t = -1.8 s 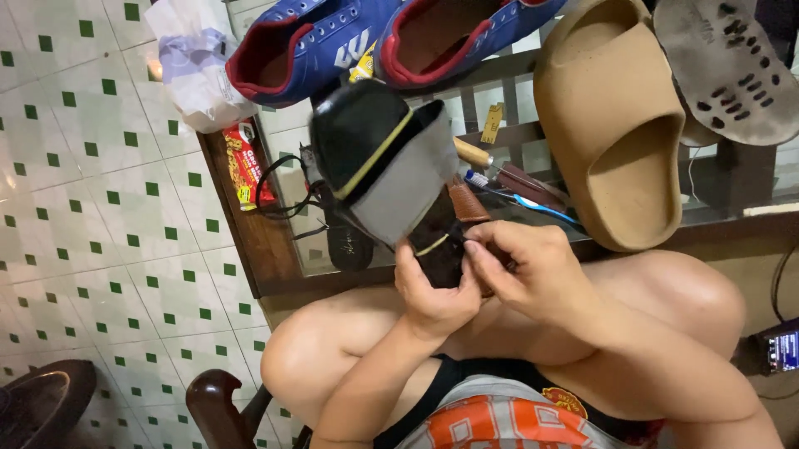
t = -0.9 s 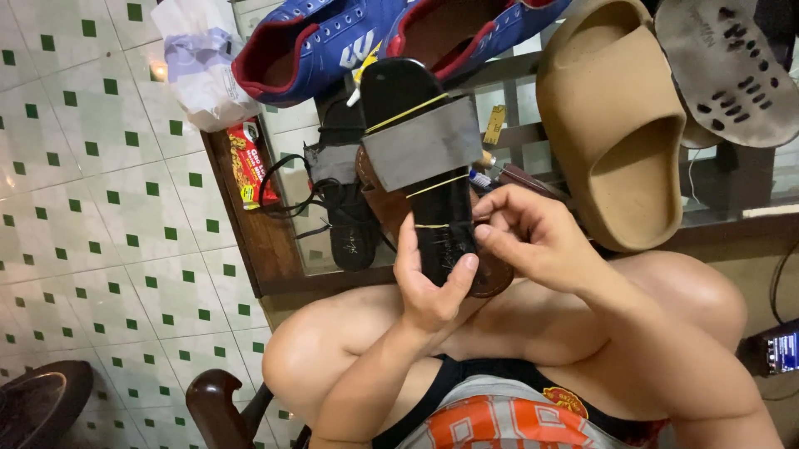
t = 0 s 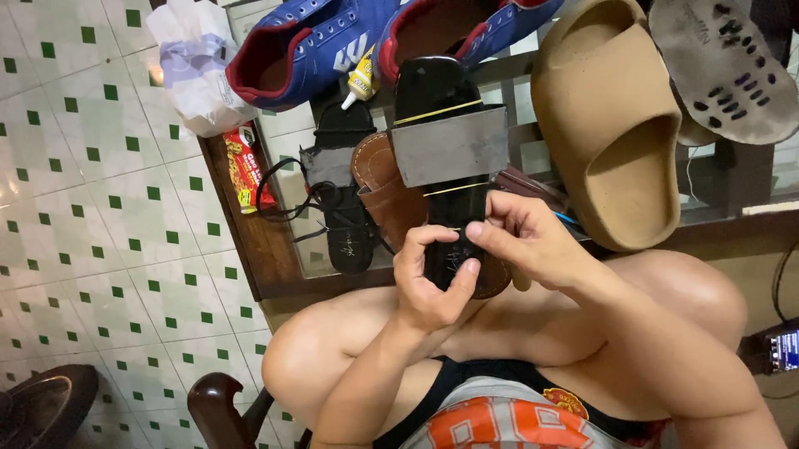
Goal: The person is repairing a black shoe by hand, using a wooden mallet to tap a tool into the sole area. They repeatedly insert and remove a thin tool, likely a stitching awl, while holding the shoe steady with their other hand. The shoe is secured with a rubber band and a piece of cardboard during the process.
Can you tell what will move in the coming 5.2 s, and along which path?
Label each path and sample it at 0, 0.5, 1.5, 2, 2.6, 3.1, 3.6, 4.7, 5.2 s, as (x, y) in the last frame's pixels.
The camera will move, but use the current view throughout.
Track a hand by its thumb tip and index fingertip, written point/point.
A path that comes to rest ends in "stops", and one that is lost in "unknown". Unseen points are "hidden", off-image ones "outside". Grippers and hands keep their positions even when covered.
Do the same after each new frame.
black sandal with grey strap and rubber bands: (451, 168) (462, 168) (465, 167) (462, 165) (454, 179) (454, 173) (453, 177) (462, 182) (452, 191)
left hand: (479, 263)/(457, 242) (474, 256)/(466, 247) (437, 253)/(429, 234) (446, 266)/(445, 260) (447, 278)/(447, 277) (447, 276)/(449, 264) (459, 271)/(457, 260) (458, 272)/(440, 271) (457, 269)/(470, 283)
right hand: (475, 229)/(479, 238) (473, 237)/(464, 232) (473, 247)/(481, 245) (473, 246)/(474, 238) (470, 256)/(486, 251) (475, 251)/(481, 245) (476, 246)/(474, 242) (474, 257)/(458, 240) (461, 263)/(478, 271)

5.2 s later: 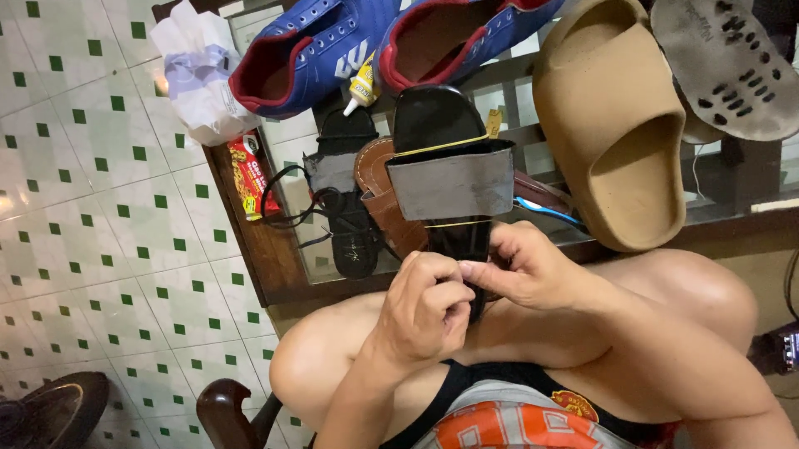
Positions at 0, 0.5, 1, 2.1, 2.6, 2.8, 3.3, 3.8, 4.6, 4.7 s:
black sandal with grey strap and rubber bands: (452, 197) (451, 198) (454, 197) (468, 187) (480, 172) (482, 166) (475, 171) (470, 182) (465, 194) (465, 199)
left hand: (458, 276)/(470, 291) (464, 278)/(475, 290) (458, 273)/(472, 286) (459, 267)/(445, 253) (458, 280)/(454, 268) (466, 285)/(467, 270) (473, 287)/(450, 272) (465, 285)/(434, 217) (478, 282)/(449, 223) (463, 276)/(458, 232)
right hand: (462, 269)/(480, 277) (458, 266)/(473, 276) (460, 263)/(479, 276) (481, 255)/(472, 257) (485, 253)/(471, 249) (488, 247)/(472, 233) (485, 247)/(462, 233) (488, 251)/(469, 243) (482, 245)/(488, 257) (489, 246)/(489, 255)

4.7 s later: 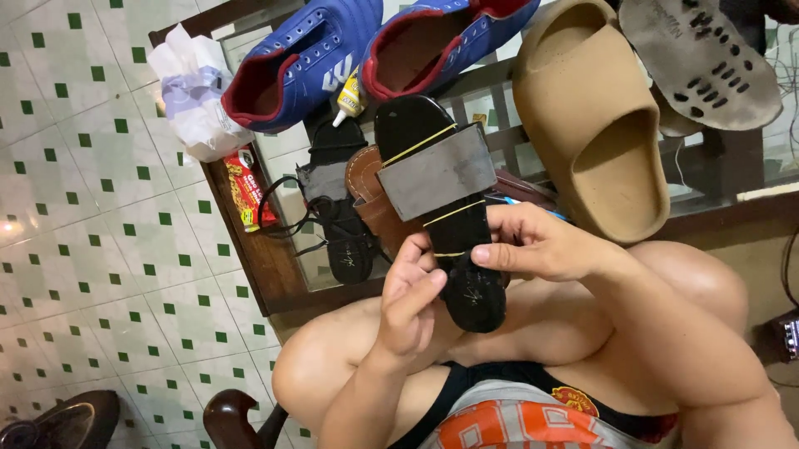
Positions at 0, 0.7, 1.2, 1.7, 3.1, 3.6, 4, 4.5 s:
black sandal with grey strap and rubber bands: (446, 203) (406, 204) (402, 203) (409, 203) (380, 191) (379, 189) (388, 188) (390, 186)
left hand: (446, 277)/(442, 235) (461, 288)/(382, 228) (468, 284)/(361, 237) (460, 279)/(457, 260) (453, 281)/(419, 238) (452, 276)/(435, 233) (457, 283)/(440, 240) (458, 284)/(441, 238)
right hand: (469, 247)/(471, 256) (482, 229)/(465, 219) (459, 250)/(466, 247) (462, 250)/(473, 250) (467, 223)/(456, 220) (483, 225)/(475, 230) (487, 247)/(467, 243) (475, 250)/(468, 248)

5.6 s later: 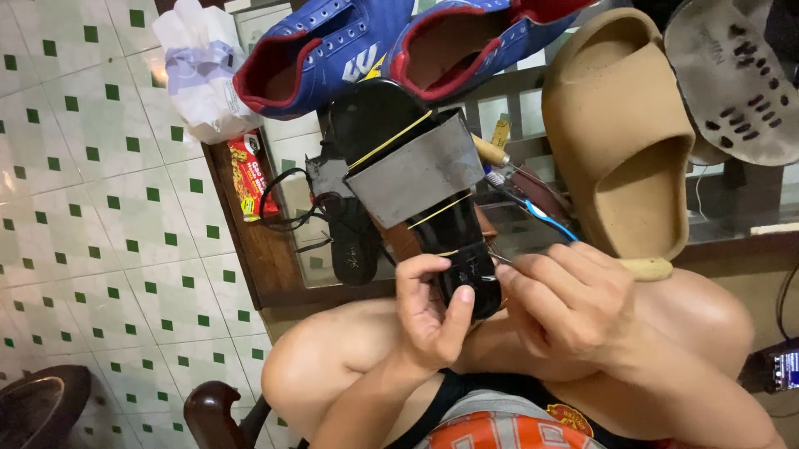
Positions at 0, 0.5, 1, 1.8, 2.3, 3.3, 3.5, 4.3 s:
stitching awl with pale wooden handle: (634, 268) (616, 263) (608, 263) (599, 255) (597, 268) (592, 288) (591, 291) (603, 314)
left hand: (466, 296)/(445, 264) (471, 296)/(442, 237) (469, 293)/(442, 236) (471, 293)/(438, 237) (469, 288)/(441, 237) (466, 286)/(441, 240) (470, 286)/(443, 238) (472, 286)/(447, 234)
right hand: (509, 276)/(501, 266) (494, 272)/(488, 271) (487, 280)/(483, 274) (489, 276)/(484, 276) (477, 278)/(483, 281) (473, 280)/(483, 279) (476, 281)/(483, 282) (492, 276)/(492, 284)

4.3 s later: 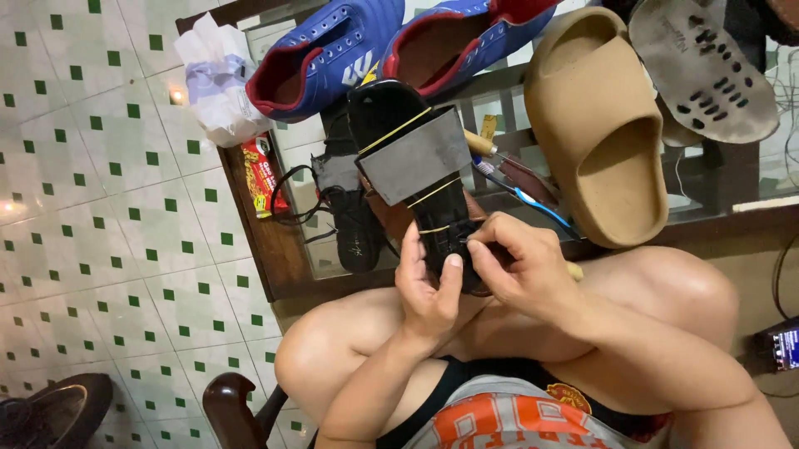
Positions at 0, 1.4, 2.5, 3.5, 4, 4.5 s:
stitching awl with pale wooden handle: (573, 271) (560, 259) (567, 232) (560, 253) (565, 224) (567, 237)

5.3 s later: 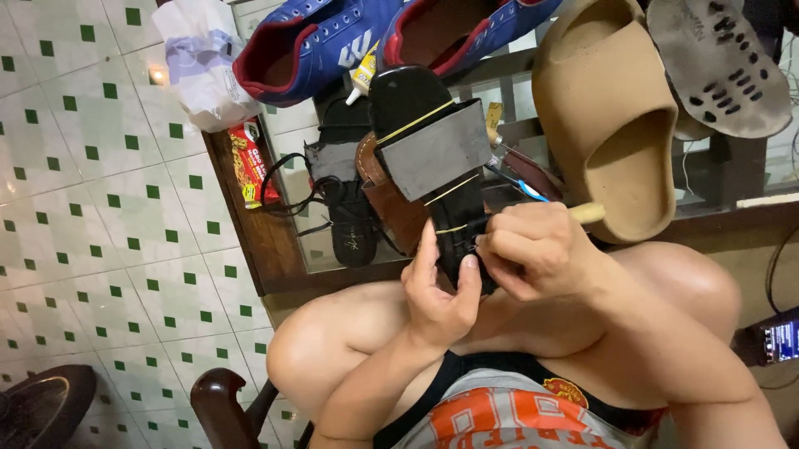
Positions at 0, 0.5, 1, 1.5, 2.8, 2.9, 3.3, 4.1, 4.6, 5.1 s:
left hand: (476, 259)/(440, 214) (479, 259)/(444, 212) (478, 262)/(441, 217) (473, 260)/(434, 218) (472, 259)/(442, 219) (471, 260)/(442, 218) (473, 258)/(440, 218) (470, 262)/(448, 213) (469, 261)/(448, 212) (455, 248)/(436, 201)
right hand: (479, 248)/(494, 260) (478, 243)/(502, 259) (485, 240)/(502, 257) (485, 237)/(484, 244) (479, 249)/(485, 257) (481, 251)/(486, 256) (479, 248)/(481, 253) (493, 239)/(496, 257) (485, 253)/(482, 257) (518, 275)/(527, 282)

